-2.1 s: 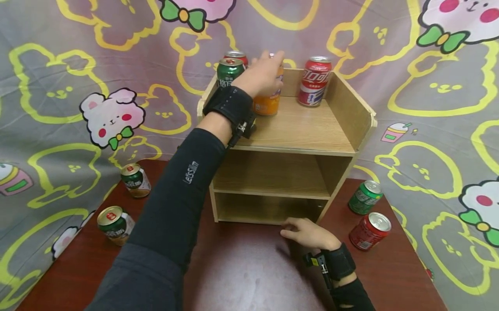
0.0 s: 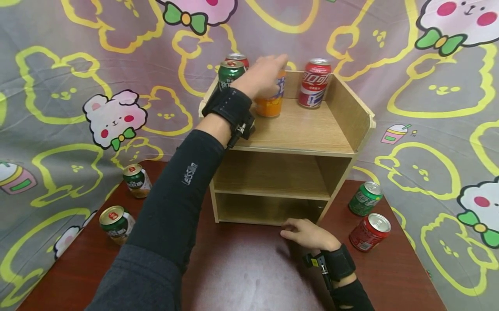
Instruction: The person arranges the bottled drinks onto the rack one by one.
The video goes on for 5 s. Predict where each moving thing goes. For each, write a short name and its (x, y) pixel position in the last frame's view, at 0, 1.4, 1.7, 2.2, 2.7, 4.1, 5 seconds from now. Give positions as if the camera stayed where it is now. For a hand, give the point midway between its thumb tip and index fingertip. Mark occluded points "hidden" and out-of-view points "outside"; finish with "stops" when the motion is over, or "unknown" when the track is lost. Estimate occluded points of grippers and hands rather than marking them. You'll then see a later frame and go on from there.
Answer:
left hand: (283, 77) (284, 71) (284, 71) (284, 71) (285, 71) (281, 70) (247, 154)

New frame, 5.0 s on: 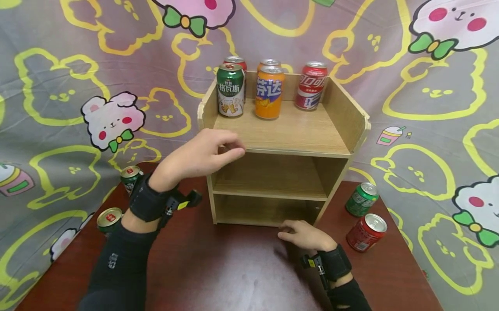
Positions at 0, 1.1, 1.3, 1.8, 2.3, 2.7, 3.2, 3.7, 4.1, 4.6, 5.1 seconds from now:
green and white kvass can: (112, 223) (112, 223) (112, 223) (112, 223) (112, 223) (125, 223) (125, 223) (138, 221) (150, 217) (179, 222) (195, 225)
left hand: (245, 154) (204, 198) (186, 195) (133, 195) (116, 202) (126, 211) (127, 217) (142, 214) (156, 214) (186, 220) (206, 221)

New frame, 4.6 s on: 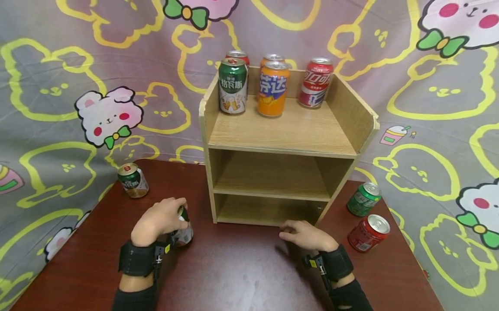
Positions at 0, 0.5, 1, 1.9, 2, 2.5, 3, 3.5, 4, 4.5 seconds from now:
green and white kvass can: (179, 226) (198, 230) (213, 222) (250, 199) (253, 195) (272, 159) (279, 129) (291, 121) (298, 118) (300, 116)
left hand: (186, 220) (206, 222) (225, 217) (261, 197) (265, 192) (283, 155) (292, 125) (304, 115) (313, 103) (312, 108)

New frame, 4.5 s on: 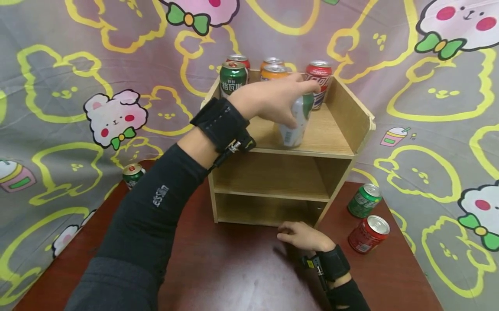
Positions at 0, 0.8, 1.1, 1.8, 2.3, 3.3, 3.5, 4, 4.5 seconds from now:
green and white kvass can: (296, 117) (309, 110) (310, 108) (315, 103) (316, 100) stops
left hand: (308, 109) (322, 99) (323, 97) (324, 88) (327, 86) (339, 76) (340, 74) (335, 76) (333, 78)

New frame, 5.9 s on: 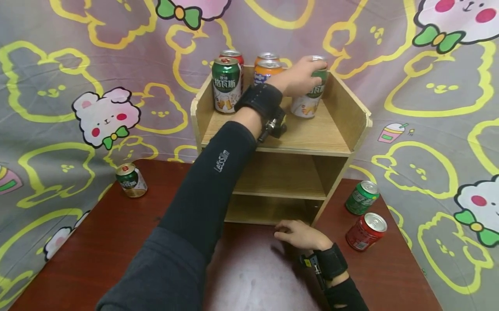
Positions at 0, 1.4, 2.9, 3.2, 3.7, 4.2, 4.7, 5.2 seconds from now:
left hand: (327, 70) (323, 69) (253, 182) (248, 206) (243, 217) (240, 221) (232, 224) (225, 220)
right hand: (274, 233) (272, 234) (269, 236) (269, 235) (269, 236) (289, 242) (331, 226) (355, 222)

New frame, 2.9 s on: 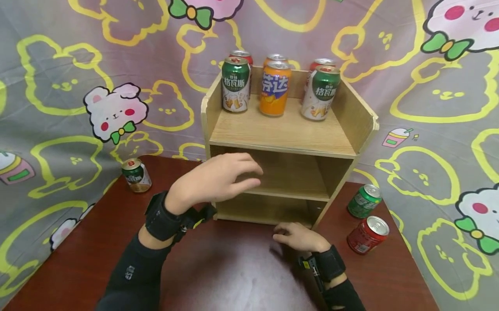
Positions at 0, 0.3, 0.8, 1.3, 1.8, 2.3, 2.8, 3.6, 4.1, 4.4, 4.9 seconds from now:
red Coca-Cola can: (368, 235) (368, 235) (368, 235) (368, 235) (368, 235) (368, 235) (358, 234) (343, 233) (330, 215) (320, 202) (308, 167)
left hand: (261, 181) (254, 205) (248, 216) (244, 220) (237, 222) (230, 219) stops
right hand: (273, 235) (273, 235) (272, 236) (292, 242) (335, 228) (358, 224) (363, 226) (346, 225) (335, 209) (330, 194) (314, 157)

